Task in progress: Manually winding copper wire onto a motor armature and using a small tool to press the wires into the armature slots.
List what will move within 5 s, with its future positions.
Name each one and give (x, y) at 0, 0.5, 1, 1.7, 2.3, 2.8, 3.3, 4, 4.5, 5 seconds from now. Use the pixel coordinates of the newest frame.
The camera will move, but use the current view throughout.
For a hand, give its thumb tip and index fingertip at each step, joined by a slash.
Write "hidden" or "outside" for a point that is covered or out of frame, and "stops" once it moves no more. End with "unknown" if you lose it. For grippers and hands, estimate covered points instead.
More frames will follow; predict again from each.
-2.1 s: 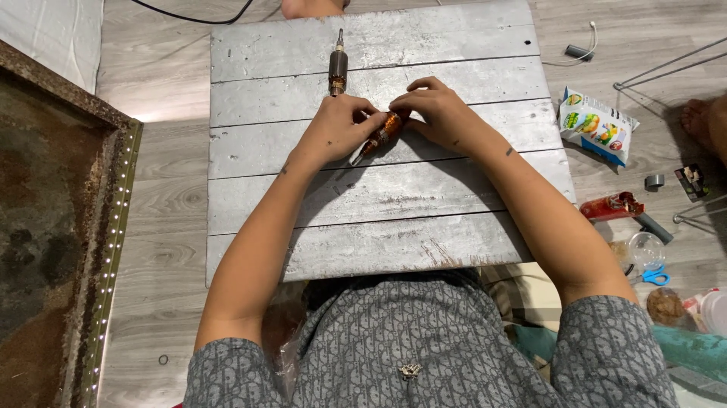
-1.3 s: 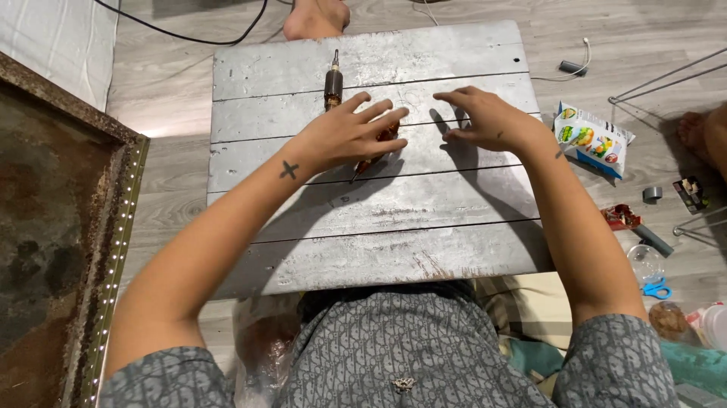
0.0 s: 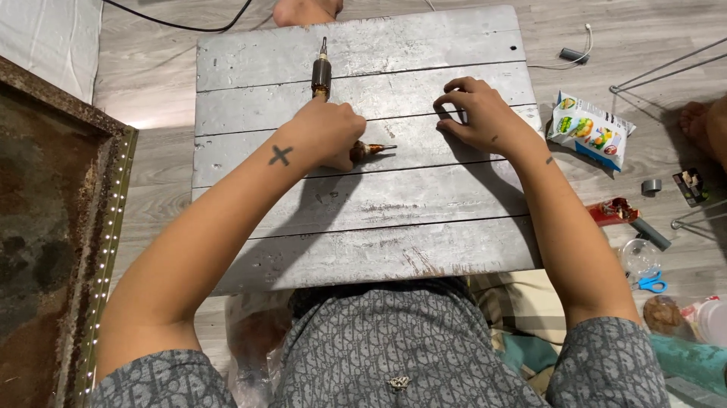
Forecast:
copper-wound motor armature: (346, 152) (322, 144) stops
left hand: (337, 159)/(345, 140) (321, 163)/(315, 139) (351, 148)/(351, 130) (350, 147)/(346, 135) (351, 145)/(348, 128) (356, 145)/(356, 136) (354, 144)/(356, 136) (356, 148)/(356, 137) (360, 145)/(359, 138) (362, 150)/(358, 135)
right hand: (439, 123)/(438, 105) (413, 137)/(410, 121) (375, 143)/(367, 130) (370, 141)/(366, 129) (372, 148)/(374, 142) (381, 135)/(386, 131) (388, 141)/(389, 142) (386, 133)/(388, 130) (391, 121)/(395, 34) (393, 10)/outside

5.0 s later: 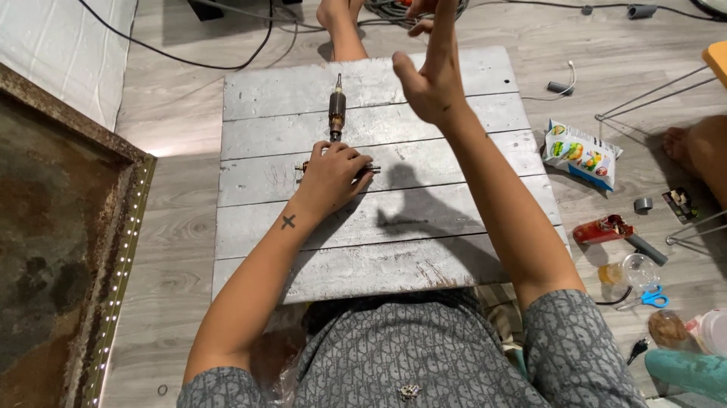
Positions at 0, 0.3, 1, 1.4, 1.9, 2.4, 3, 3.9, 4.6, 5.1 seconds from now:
dark gray steel motor armature: (337, 108) (337, 108) (337, 108) (337, 108) (337, 108) (337, 108) (337, 108) (329, 92) (203, 169) (238, 188)
left hand: (371, 174)/(367, 160) (366, 173)/(367, 162) (366, 169)/(367, 162) (367, 169)/(367, 164) (369, 171)/(367, 165) (369, 174)/(366, 167) (326, 118)/(322, 112) (332, 101)/(327, 99) (224, 178)/(236, 164) (257, 199)/(262, 179)
right hand: (400, 55)/outside (386, 149)/(386, 90) (399, 158)/(396, 156) (444, 147)/(439, 149) (446, 127)/(442, 123) (443, 116)/(442, 113) (420, 107)/(420, 108) (392, 134)/(387, 132) (408, 160)/(437, 168) (363, 203)/(361, 162)

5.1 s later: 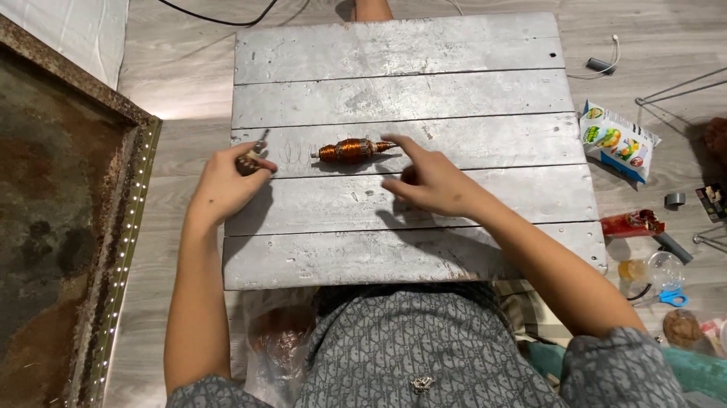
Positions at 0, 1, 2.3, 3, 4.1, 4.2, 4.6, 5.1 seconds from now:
copper-wound motor armature: (352, 151) (354, 147) (484, 60) (502, 50) stops
dark gray steel motor armature: (247, 164) (259, 227) (271, 226) (339, 94) (368, 140) stops
left hand: (267, 176)/(271, 155) (284, 230)/(292, 200) (299, 225)/(299, 202) (354, 93)/(357, 88) (371, 122)/(382, 141) (374, 121)/(380, 146) (382, 126)/(382, 149) (384, 128)/(382, 142)
right hand: (381, 186)/(380, 141) (315, 140)/(324, 90) (469, 74)/(459, 50) (385, 98)/(374, 61) (397, 139)/(401, 142) (398, 137)/(402, 142) (397, 139)/(405, 149) (396, 140)/(409, 157)

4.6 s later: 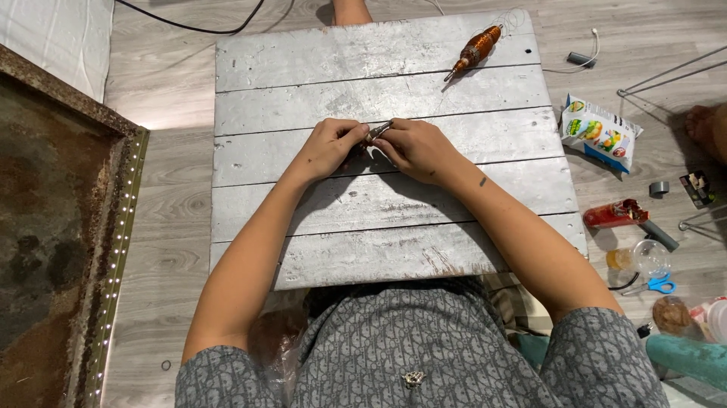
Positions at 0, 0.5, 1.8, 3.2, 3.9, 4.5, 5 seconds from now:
dark gray steel motor armature: (356, 145) (352, 145) (351, 160) (346, 147) (350, 171) (346, 163) (347, 171)
left hand: (363, 129)/(365, 151) (365, 130)/(364, 144) (370, 143)/(363, 166) (358, 122)/(364, 146) (368, 155)/(364, 182) (369, 141)/(367, 167) (364, 158)/(363, 180)

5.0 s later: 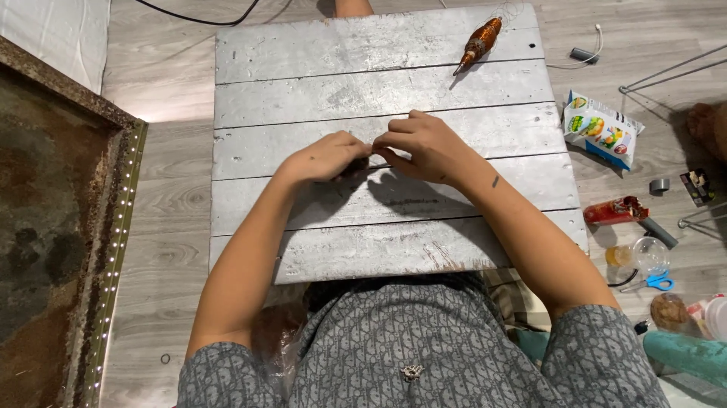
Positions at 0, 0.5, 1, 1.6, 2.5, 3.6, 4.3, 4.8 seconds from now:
dark gray steel motor armature: (346, 165) (341, 154) (345, 162) (344, 177) (343, 163) (339, 172) (334, 145) (341, 179)
left hand: (364, 153)/(363, 175) (363, 132)/(359, 160) (359, 149)/(359, 171) (371, 164)/(368, 184) (367, 143)/(360, 169) (355, 177)/(360, 190) (346, 145)/(348, 158) (366, 189)/(350, 201)

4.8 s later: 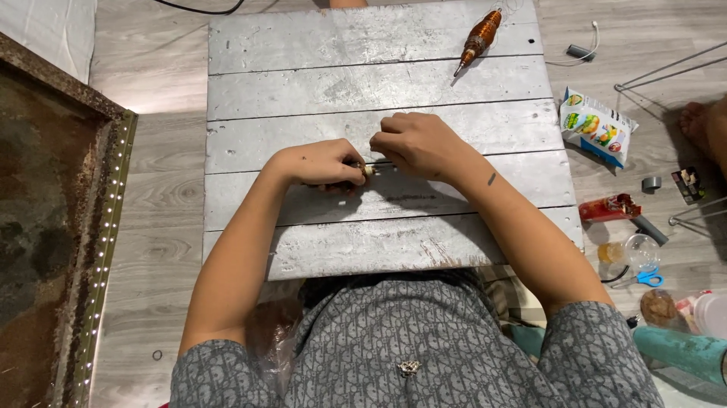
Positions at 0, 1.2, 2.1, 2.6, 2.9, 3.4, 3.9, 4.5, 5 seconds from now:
dark gray steel motor armature: (340, 173) (334, 134) (339, 133) (341, 133) (348, 140) (341, 129) (347, 160) (317, 120) (317, 120)
left hand: (365, 184)/(348, 196) (357, 136)/(358, 145) (369, 141)/(367, 137) (362, 144)/(357, 144) (370, 152)/(370, 151) (357, 138)/(354, 138) (366, 171)/(362, 174) (343, 129)/(340, 138) (333, 128)/(327, 130)
right hand: (375, 141)/(379, 146) (384, 144)/(370, 141) (387, 131)/(381, 134) (386, 137)/(381, 144) (392, 131)/(384, 135) (380, 128)/(379, 135) (392, 113)/(372, 111) (376, 125)/(362, 126) (373, 140)/(357, 141)

